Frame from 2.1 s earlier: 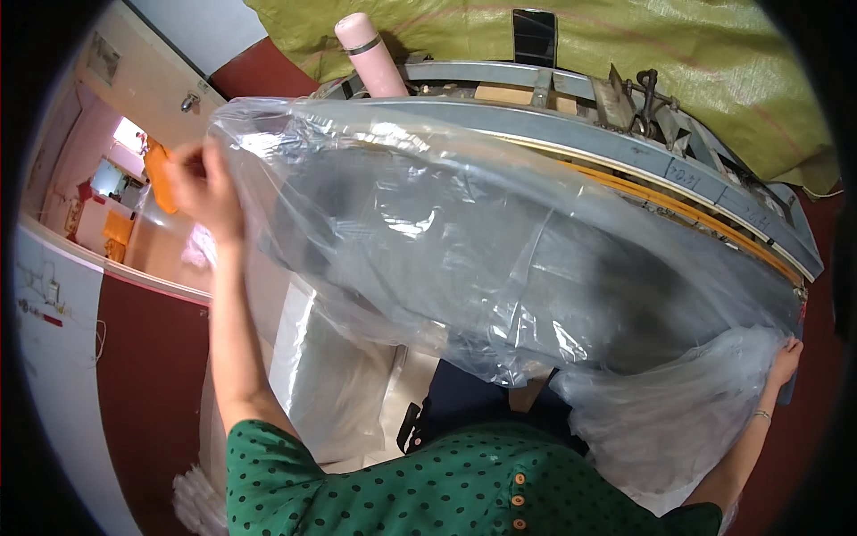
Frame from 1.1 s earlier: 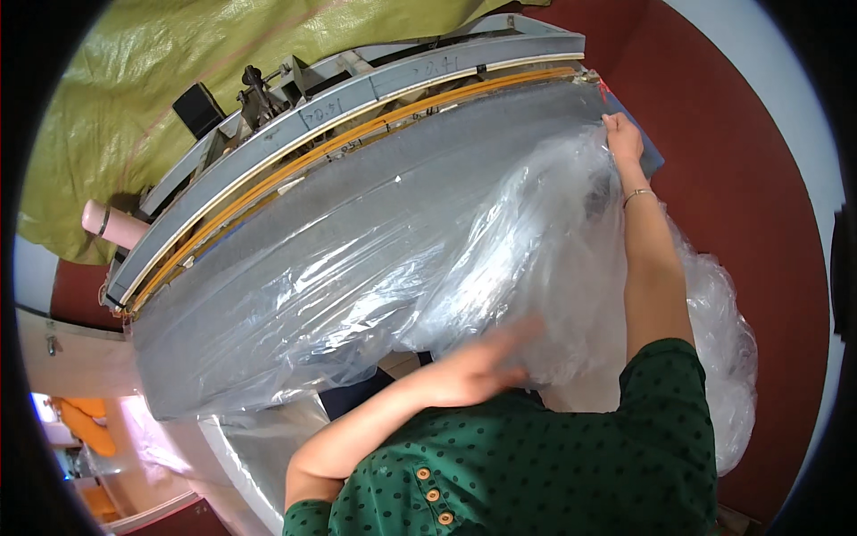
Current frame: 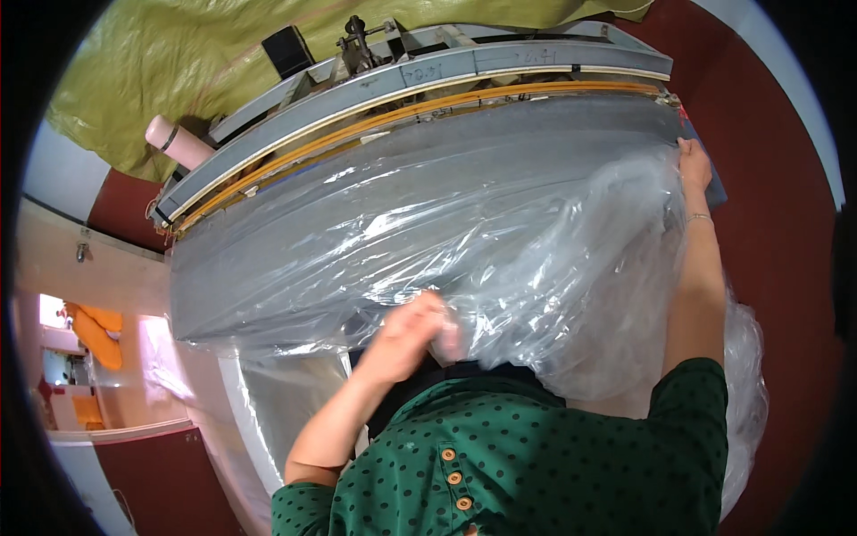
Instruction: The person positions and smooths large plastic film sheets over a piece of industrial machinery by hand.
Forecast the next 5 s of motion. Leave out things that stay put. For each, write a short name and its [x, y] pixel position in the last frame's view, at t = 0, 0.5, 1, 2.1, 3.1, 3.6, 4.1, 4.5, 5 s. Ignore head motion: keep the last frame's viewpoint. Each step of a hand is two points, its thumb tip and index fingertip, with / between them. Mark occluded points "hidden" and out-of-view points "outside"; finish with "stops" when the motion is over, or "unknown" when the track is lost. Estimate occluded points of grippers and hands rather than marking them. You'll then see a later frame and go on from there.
clear plastic film sheet: [495, 261] [463, 254] [444, 247] [430, 235] [440, 216] [428, 218] [359, 243] [406, 257] [437, 260]
left hand: [433, 316]/[436, 315] [194, 299]/[198, 292] [250, 333]/[246, 301] [277, 224]/[273, 212] [211, 207]/[216, 215] [202, 215]/[201, 217] [169, 268]/[167, 269] [219, 309]/[215, 298] [338, 330]/[348, 319]
right hand: [681, 138]/[686, 146] [682, 137]/[687, 143] [684, 137]/[690, 145] [707, 144]/[703, 152] [623, 82]/[627, 90] [642, 88]/[646, 91] [392, 126]/[402, 121] [627, 140]/[633, 146] [652, 146]/[658, 154]

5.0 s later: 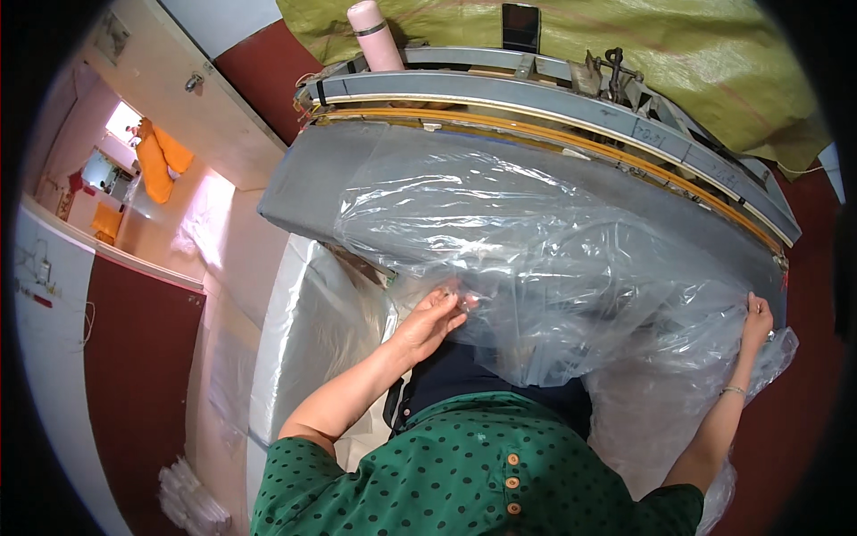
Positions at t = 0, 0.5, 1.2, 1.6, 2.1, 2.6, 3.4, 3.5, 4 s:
clear plastic film sheet: [562, 288] [560, 263] [569, 280] [579, 281] [574, 246] [577, 244] [643, 324] [648, 344] [667, 471]
left hand: [451, 299]/[459, 294] [357, 162]/[356, 159] [390, 166]/[394, 155] [401, 141]/[394, 141] [367, 113]/[365, 120] [356, 119]/[350, 121] [494, 328]/[500, 317] [533, 332]/[538, 320] [581, 351]/[598, 335]
right hand: [753, 294]/[753, 303] [752, 294]/[753, 303] [755, 313]/[754, 322] [768, 313]/[763, 317] [751, 227]/[749, 233] [760, 239]/[758, 240] [687, 410]/[694, 412] [682, 400]/[689, 407] unknown

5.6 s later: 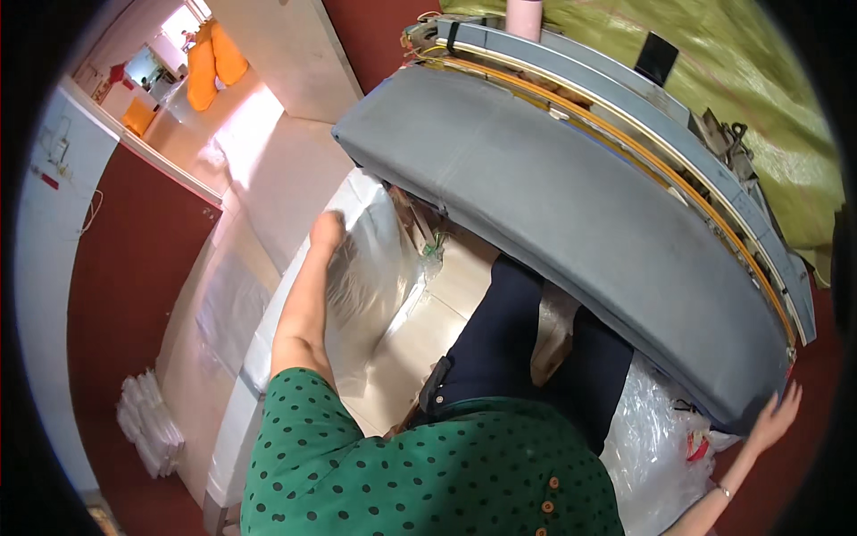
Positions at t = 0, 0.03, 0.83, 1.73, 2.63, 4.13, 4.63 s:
clear plastic film sheet: [341, 268] [343, 267] [334, 267] [360, 239] [606, 339] [498, 266] [415, 284]
left hand: [339, 217]/[342, 214] [337, 226]/[340, 224] [326, 232]/[327, 233] [667, 273]/[680, 268] [331, 149]/[332, 148] [320, 177]/[305, 159] [251, 405]/[249, 408]
right hand: [782, 377]/[795, 362] [782, 377]/[795, 362] [695, 269]/[697, 258] [663, 345]/[693, 260] [779, 430]/[780, 428] [775, 343]/[777, 340] [783, 261]/[792, 253]

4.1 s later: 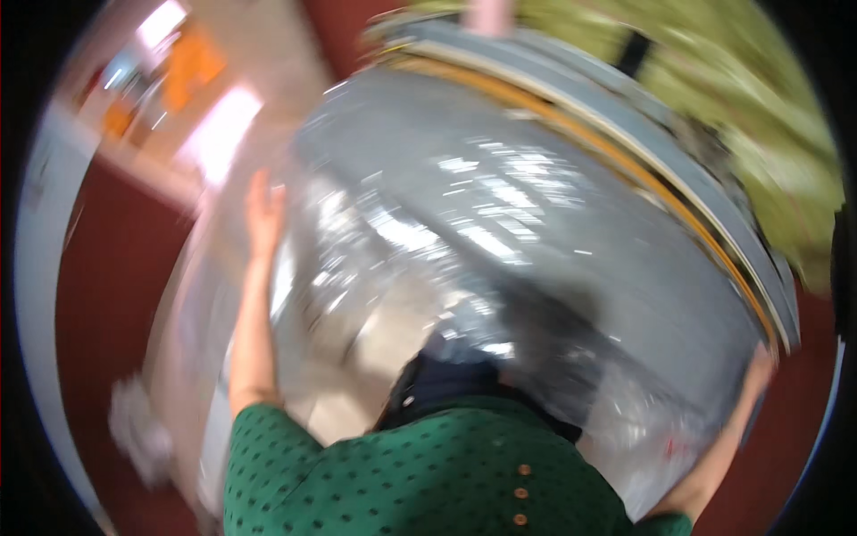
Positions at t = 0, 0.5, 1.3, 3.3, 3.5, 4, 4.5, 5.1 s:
clear plastic film sheet: [469, 268] [375, 300] [436, 327] [666, 377] [659, 371] [657, 357] [626, 343] [539, 268]
left hand: [280, 191]/[265, 172] [233, 415]/[231, 417] [502, 170]/[560, 141] [615, 211]/[607, 216] [615, 225]/[604, 229] [611, 222]/[600, 229] [489, 231]/[506, 226] [372, 115]/[379, 91]
right hand: [757, 347]/[760, 343] [767, 268]/[777, 259] [475, 293]/[484, 220] [757, 419]/[746, 425] [739, 416]/[727, 427] [748, 374]/[749, 387] [754, 359]/[754, 365] [763, 375]/[762, 382]

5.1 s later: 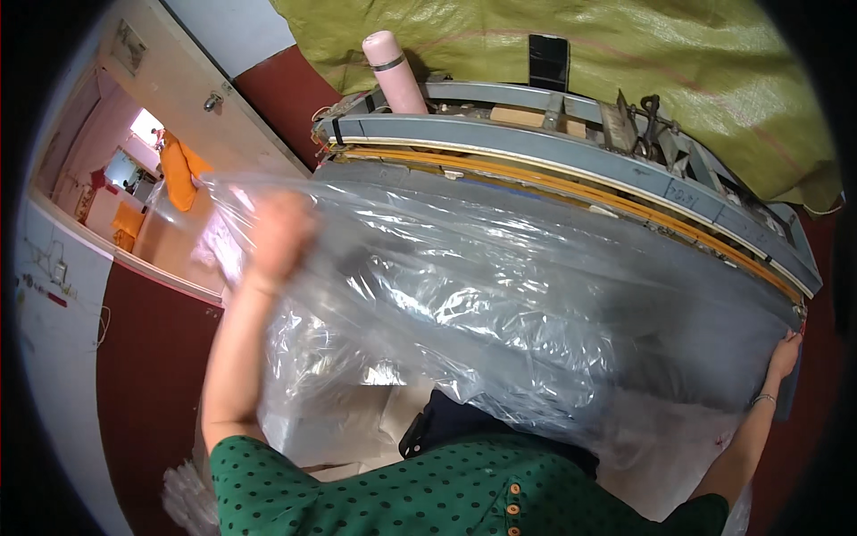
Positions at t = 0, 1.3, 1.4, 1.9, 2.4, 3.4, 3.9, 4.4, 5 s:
clear plastic film sheet: [495, 315] [589, 324] [583, 324] [592, 313] [532, 309] [526, 379] [611, 375] [594, 394] [568, 376]
left hand: [307, 228]/[306, 206] [338, 152]/[341, 158] [345, 160]/[347, 167] [341, 154]/[338, 157] [343, 166]/[342, 162] [241, 202]/[240, 196] [319, 189]/[308, 182] [695, 395]/[692, 385] [307, 292]/[316, 281]
right hand: [790, 329]/[792, 336] [798, 326]/[795, 330] [790, 303]/[789, 307] [792, 299]/[791, 300] [756, 213]/[761, 208] [804, 406]/[802, 411] [792, 373]/[793, 379] [790, 367]/[792, 373] [794, 366]/[796, 369]

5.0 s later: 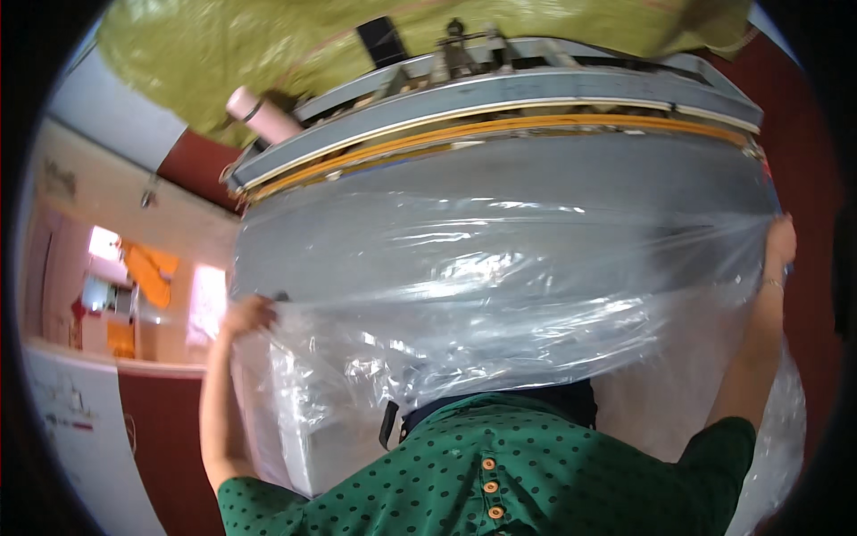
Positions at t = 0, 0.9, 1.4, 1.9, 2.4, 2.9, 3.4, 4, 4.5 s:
clear plastic film sheet: [495, 308] [471, 286] [499, 274] [508, 261] [499, 253] [431, 273] [469, 318] [500, 316] [524, 311]
left hand: [268, 320]/[274, 309] [348, 234]/[341, 218] [332, 190]/[330, 193] [275, 193]/[277, 200] [275, 189]/[273, 192] [236, 242]/[232, 237] [329, 355]/[335, 354] [265, 239]/[261, 233] [302, 199]/[304, 193]
right hand: [779, 215]/[784, 217] [793, 228]/[794, 232] [822, 245]/[814, 241] [730, 137]/[732, 146] [752, 148]/[758, 150] [400, 153]/[401, 123] [713, 171]/[713, 170] [777, 223]/[780, 230] [777, 218]/[781, 223]

